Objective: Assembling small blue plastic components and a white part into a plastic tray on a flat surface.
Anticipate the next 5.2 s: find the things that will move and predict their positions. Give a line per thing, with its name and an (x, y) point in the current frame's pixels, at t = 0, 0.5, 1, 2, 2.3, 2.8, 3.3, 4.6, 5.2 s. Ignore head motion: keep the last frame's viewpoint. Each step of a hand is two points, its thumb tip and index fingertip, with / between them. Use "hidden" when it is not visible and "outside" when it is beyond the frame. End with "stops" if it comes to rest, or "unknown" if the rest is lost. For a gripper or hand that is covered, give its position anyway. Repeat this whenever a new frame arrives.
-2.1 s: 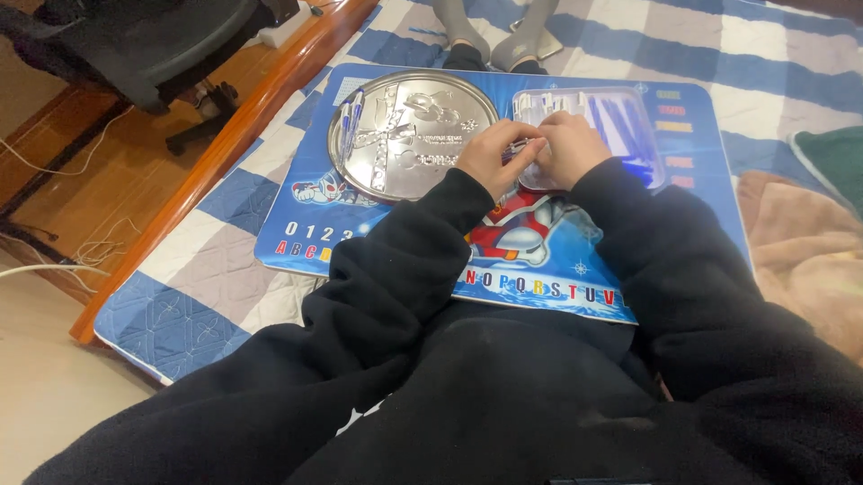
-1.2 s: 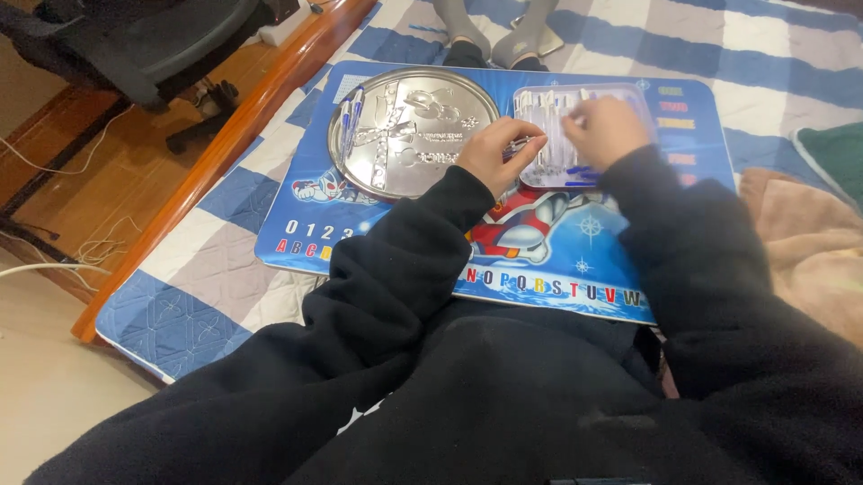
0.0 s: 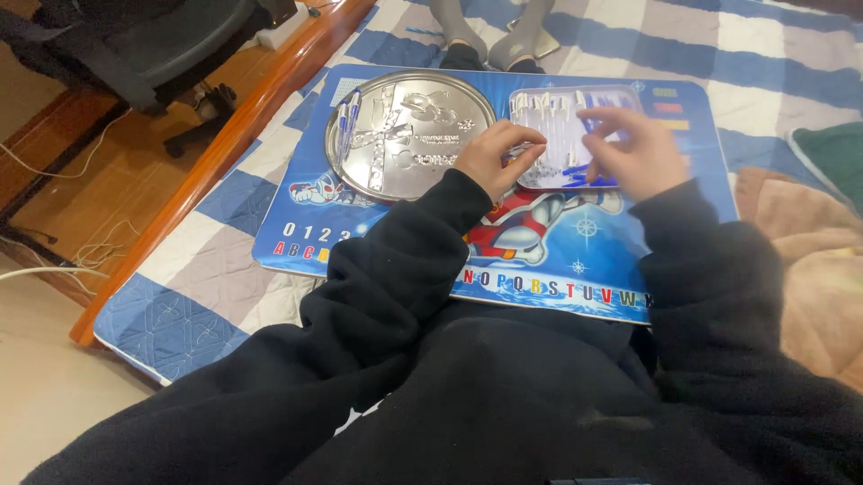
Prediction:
clear pen barrel with white end: (515, 151) (534, 161) (524, 158) (524, 158) (522, 157) (525, 161) (542, 149) (553, 142) (550, 154)
blue pen grip section: (597, 148) (560, 152) (556, 153) (559, 152) (559, 153) (552, 159) (561, 146) (549, 144) (546, 154)
left hand: (540, 152)/(544, 140) (550, 167)/(554, 155) (547, 159)/(551, 147) (544, 157)/(548, 149) (546, 159)/(548, 149) (549, 163)/(550, 149) (543, 157)/(544, 143) (540, 153)/(545, 140) (545, 162)/(549, 146)
right hand: (587, 140)/(582, 116) (567, 146)/(565, 143) (560, 152)/(561, 142) (573, 143)/(569, 149) (574, 143)/(570, 149) (561, 152)/(562, 152) (592, 132)/(574, 133) (603, 121)/(566, 127) (582, 140)/(557, 144)

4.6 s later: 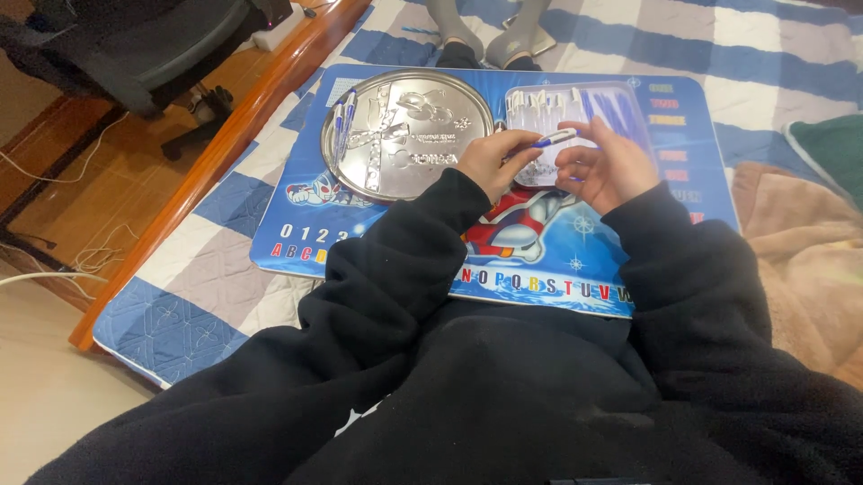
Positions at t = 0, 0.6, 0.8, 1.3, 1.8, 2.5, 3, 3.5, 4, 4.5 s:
clear pen barrel with white end: (547, 140) (545, 152) (543, 148) (543, 154) (527, 126) (466, 101) (434, 122) (391, 107) (374, 110) (353, 109)
blue pen grip section: (543, 143) (541, 152) (538, 150) (538, 154) (510, 131) (457, 108) (426, 128) (390, 116) hidden hidden
left hand: (535, 151)/(540, 139) (540, 161)/(544, 145) (538, 157)/(543, 143) (538, 160)/(543, 145) (530, 133)/(524, 125) (466, 113)/(461, 96) (412, 137)/(412, 129) (384, 136)/(389, 128) (373, 133)/(376, 126) (354, 134)/(356, 126)
right hand: (597, 118)/(561, 125) (576, 138)/(552, 142) (583, 126)/(551, 133) (575, 137)/(551, 142) (597, 121)/(561, 127) (590, 124)/(560, 126) (583, 127)/(557, 127) (572, 137)/(551, 133) (571, 140)/(550, 138) (571, 143)/(551, 140)

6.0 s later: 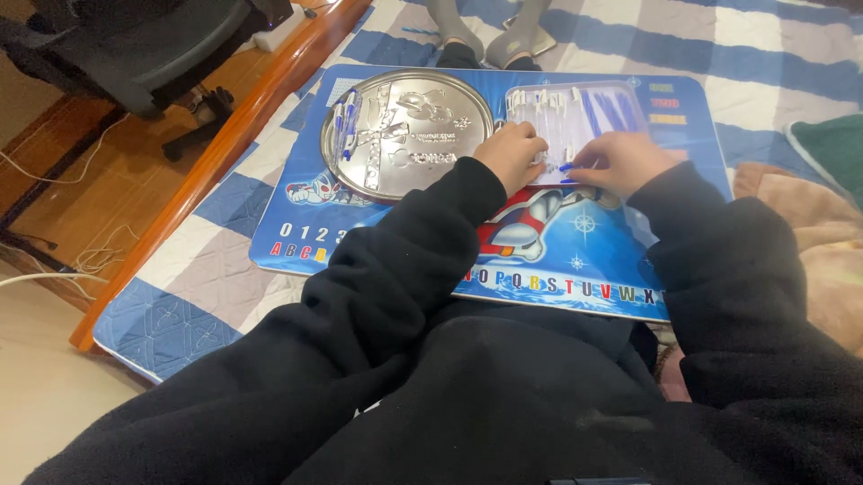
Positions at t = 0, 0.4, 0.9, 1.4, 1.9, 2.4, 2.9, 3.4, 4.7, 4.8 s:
clear pen barrel with white end: (538, 152) (537, 148) (511, 139) (463, 105) (520, 128) (523, 146) (526, 158) (526, 161) (527, 146) (528, 147)
left hand: (541, 167)/(547, 151) (532, 151)/(531, 144) (512, 145)/(510, 138) (480, 90)/(474, 90) (530, 134)/(528, 121) (528, 153)/(532, 143) (523, 167)/(530, 156) (524, 170)/(531, 159) (530, 157)/(533, 148) (534, 154)/(534, 146)
right hand: (570, 179)/(575, 168) (568, 178)/(572, 171) (577, 154)/(580, 150) (565, 174)/(569, 172) (560, 189)/(563, 183) (561, 181)/(566, 177) (586, 175)/(593, 173) (557, 171)/(561, 167) (540, 148)/(540, 141) (546, 142)/(543, 129)

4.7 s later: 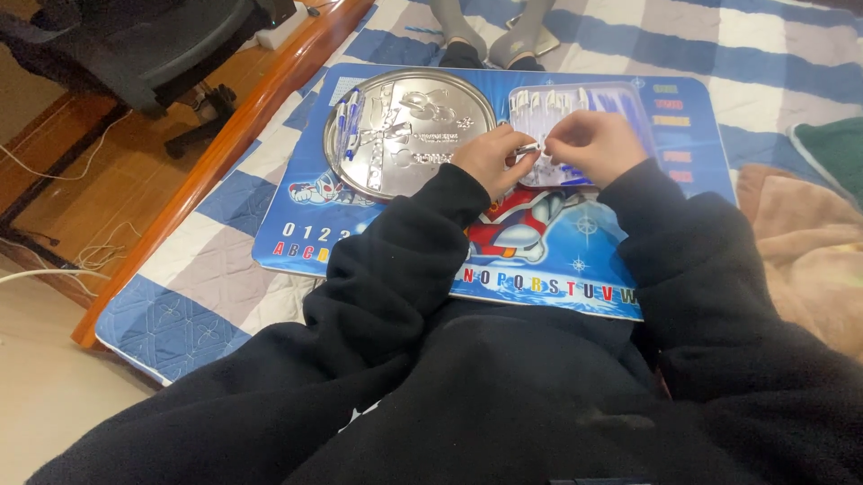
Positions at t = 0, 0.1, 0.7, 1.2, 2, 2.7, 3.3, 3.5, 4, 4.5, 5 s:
thin blue ink refill: hidden hidden hidden hidden hidden hidden (618, 106) (620, 105) (633, 70) (625, 69) (609, 65)
right hand: (544, 149)/(544, 141) (550, 143)/(547, 129) (544, 140)/(544, 135) (549, 133)/(548, 132) (544, 137)/(544, 134) (635, 92)/(636, 126) (620, 115)/(636, 128) (620, 111)/(638, 130) (635, 87)/(640, 89) (626, 82)/(633, 78) (608, 67)/(607, 70)

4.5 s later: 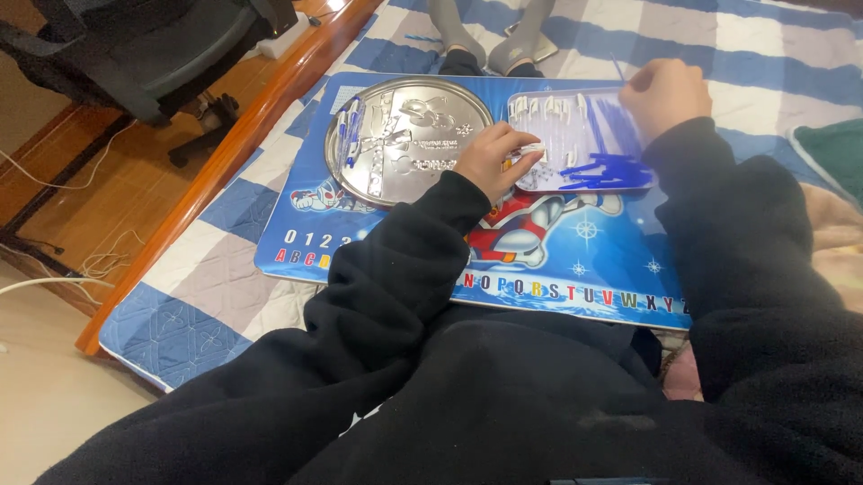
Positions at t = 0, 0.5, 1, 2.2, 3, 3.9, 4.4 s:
clear pen barrel with white end: (529, 148) (529, 148) (528, 148) (516, 134) (507, 140) (515, 151) (516, 148)
thin blue ink refill: (622, 74) (605, 70) (586, 70) (548, 120) (555, 144) (552, 143) (557, 139)
left hand: (538, 155)/(536, 143) (538, 155)/(536, 143) (538, 155)/(536, 144) (524, 137)/(534, 118) (527, 139)/(524, 130) (538, 154)/(536, 144) (538, 150)/(537, 140)
right hand: (622, 87)/(630, 83) (604, 72)/(603, 75) (588, 78)/(588, 80) (564, 121)/(559, 120) (585, 127)/(582, 131) (570, 138)/(565, 134) (583, 130)/(577, 134)

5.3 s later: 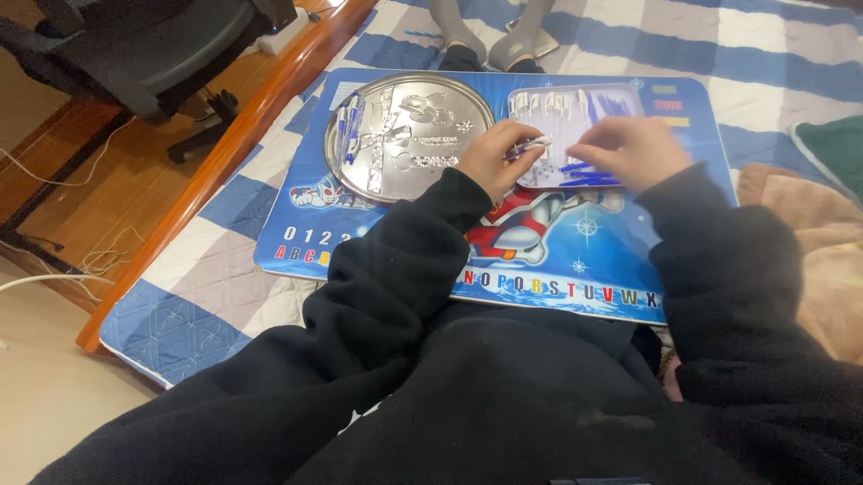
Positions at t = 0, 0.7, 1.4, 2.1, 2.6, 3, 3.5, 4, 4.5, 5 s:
clear pen barrel with white end: (530, 144) (508, 136) (518, 153) stops
left hand: (540, 152)/(542, 138) (523, 132)/(533, 104) (540, 152)/(546, 138) (544, 156)/(547, 147) (544, 158)/(549, 147) (545, 158)/(547, 146) stops
right hand: (573, 151)/(577, 151) (617, 172)/(619, 170) (569, 168)/(569, 142) (556, 159)/(560, 146) (575, 137)/(569, 126) (575, 146)/(566, 135) (562, 146)/(562, 148) (556, 152)/(556, 149) (573, 142)/(569, 137) (571, 148)/(568, 141)

